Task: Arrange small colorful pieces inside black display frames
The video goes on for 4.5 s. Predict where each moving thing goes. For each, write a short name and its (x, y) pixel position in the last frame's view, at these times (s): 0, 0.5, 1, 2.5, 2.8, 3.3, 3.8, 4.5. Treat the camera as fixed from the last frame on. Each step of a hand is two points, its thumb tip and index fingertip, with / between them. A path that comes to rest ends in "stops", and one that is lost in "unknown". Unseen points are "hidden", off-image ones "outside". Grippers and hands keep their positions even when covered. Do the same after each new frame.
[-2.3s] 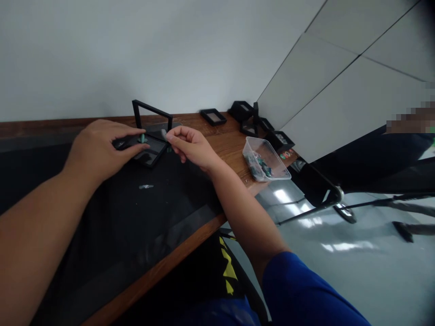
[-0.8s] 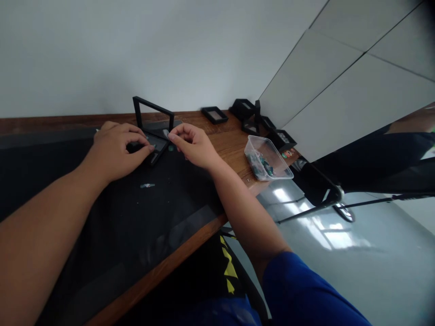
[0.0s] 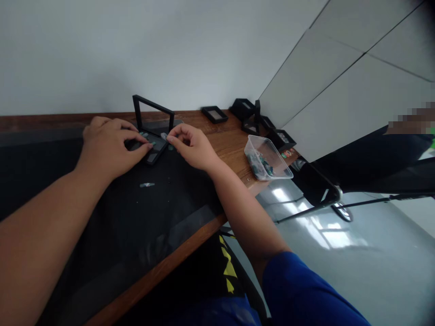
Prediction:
left hand: (149, 142)/(145, 144) (157, 137)/(155, 129) (156, 138)/(159, 138) (108, 124)/(110, 127) (106, 133)/(114, 132) (110, 131)/(119, 133) (118, 130)/(125, 129) (130, 146)/(136, 146)
right hand: (158, 137)/(169, 141) (163, 139)/(168, 143) (156, 143)/(163, 141) (168, 148)/(164, 148) (161, 151)/(156, 154) (158, 149)/(155, 151) (160, 147)/(157, 147) (172, 150)/(172, 145)

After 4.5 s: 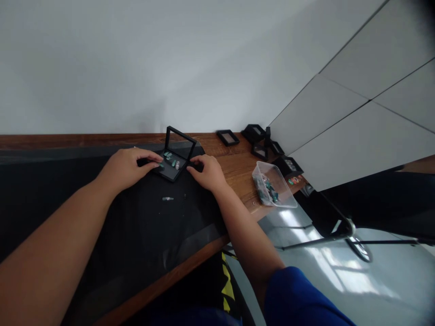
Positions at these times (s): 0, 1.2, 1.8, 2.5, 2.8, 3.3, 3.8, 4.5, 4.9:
left hand: (156, 163)/(160, 162) (161, 167)/(166, 166) (160, 167)/(163, 164) (161, 162)/(159, 164) (156, 154)/(152, 155) (141, 148)/(138, 148) (139, 149)/(136, 146) (147, 150)/(145, 147) (152, 155)/(151, 156)
right hand: (188, 167)/(188, 163) (193, 171)/(188, 170) (187, 166)/(182, 165) (170, 174)/(167, 171) (172, 168)/(166, 168) (170, 173)/(162, 174) (168, 172)/(161, 171) (167, 175)/(162, 174) (168, 177)/(165, 173)

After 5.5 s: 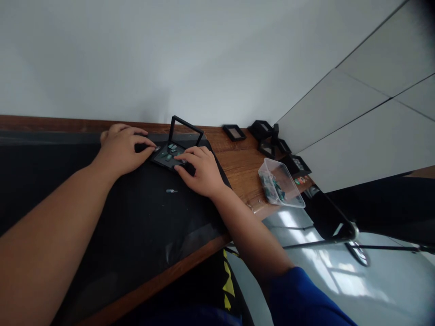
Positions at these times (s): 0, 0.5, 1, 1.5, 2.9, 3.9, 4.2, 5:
decorated gray-green press-on nail: (156, 149) (173, 149) hidden hidden hidden hidden hidden hidden
left hand: (153, 145)/(153, 148) (170, 146)/(175, 147) (174, 144)/(177, 146) (169, 159)/(168, 155) unknown
right hand: (175, 165)/(172, 159) (178, 155)/(178, 151) (181, 153)/(181, 154) (180, 166)/(176, 168) (178, 165)/(175, 164) (177, 165)/(171, 161) (174, 165)/(169, 157) (178, 166)/(177, 161)

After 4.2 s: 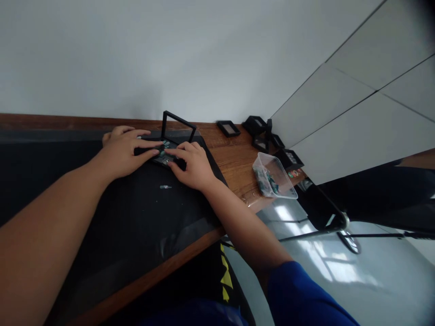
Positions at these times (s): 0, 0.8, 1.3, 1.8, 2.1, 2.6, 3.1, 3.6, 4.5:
left hand: (156, 148)/(158, 145) (164, 154)/(161, 149) (170, 162)/(163, 161) (169, 161)/(163, 162) (167, 161)/(163, 163) (168, 152)/(168, 153) (172, 149)/(171, 150) (176, 148)/(174, 149) (180, 150)/(179, 150)
right hand: (167, 162)/(162, 154) (171, 163)/(170, 157) (171, 163)/(171, 160) (171, 163)/(172, 160) (172, 160)/(173, 158) (172, 159)/(170, 153) (169, 155)/(170, 155) (174, 151)/(172, 150) (179, 148)/(175, 149)

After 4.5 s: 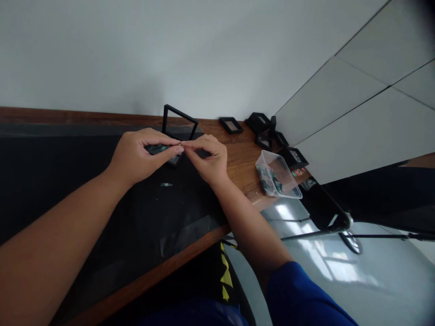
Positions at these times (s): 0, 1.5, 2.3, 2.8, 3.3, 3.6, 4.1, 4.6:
left hand: (182, 146)/(181, 147) (168, 151)/(160, 158) (165, 149)/(160, 152) (166, 150)/(157, 155) (166, 150)/(159, 151) (165, 149)/(159, 150) (169, 152)/(170, 148) (163, 149)/(168, 147)
right hand: (181, 145)/(177, 146) (176, 148)/(176, 148) (175, 149)/(175, 146) (175, 149)/(174, 146) (174, 151)/(173, 146) stops

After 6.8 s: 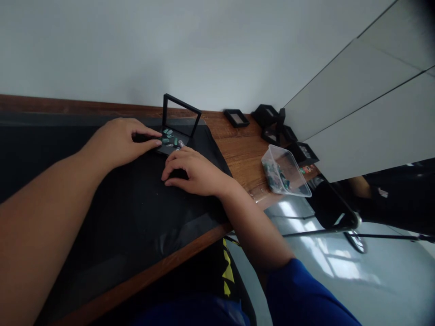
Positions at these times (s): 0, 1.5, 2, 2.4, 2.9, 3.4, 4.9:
left hand: (161, 140)/(163, 137) (159, 138)/(162, 140) (169, 143)/(170, 145) (168, 144)/(169, 148) (169, 144)/(165, 148) (171, 144)/(165, 146) (172, 147)/(172, 144)
right hand: (165, 180)/(164, 183) (172, 148)/(182, 148) (178, 144)/(186, 146) (177, 148)/(182, 148) (177, 146)/(183, 148) (177, 148)/(179, 146) (180, 153)/(177, 146)

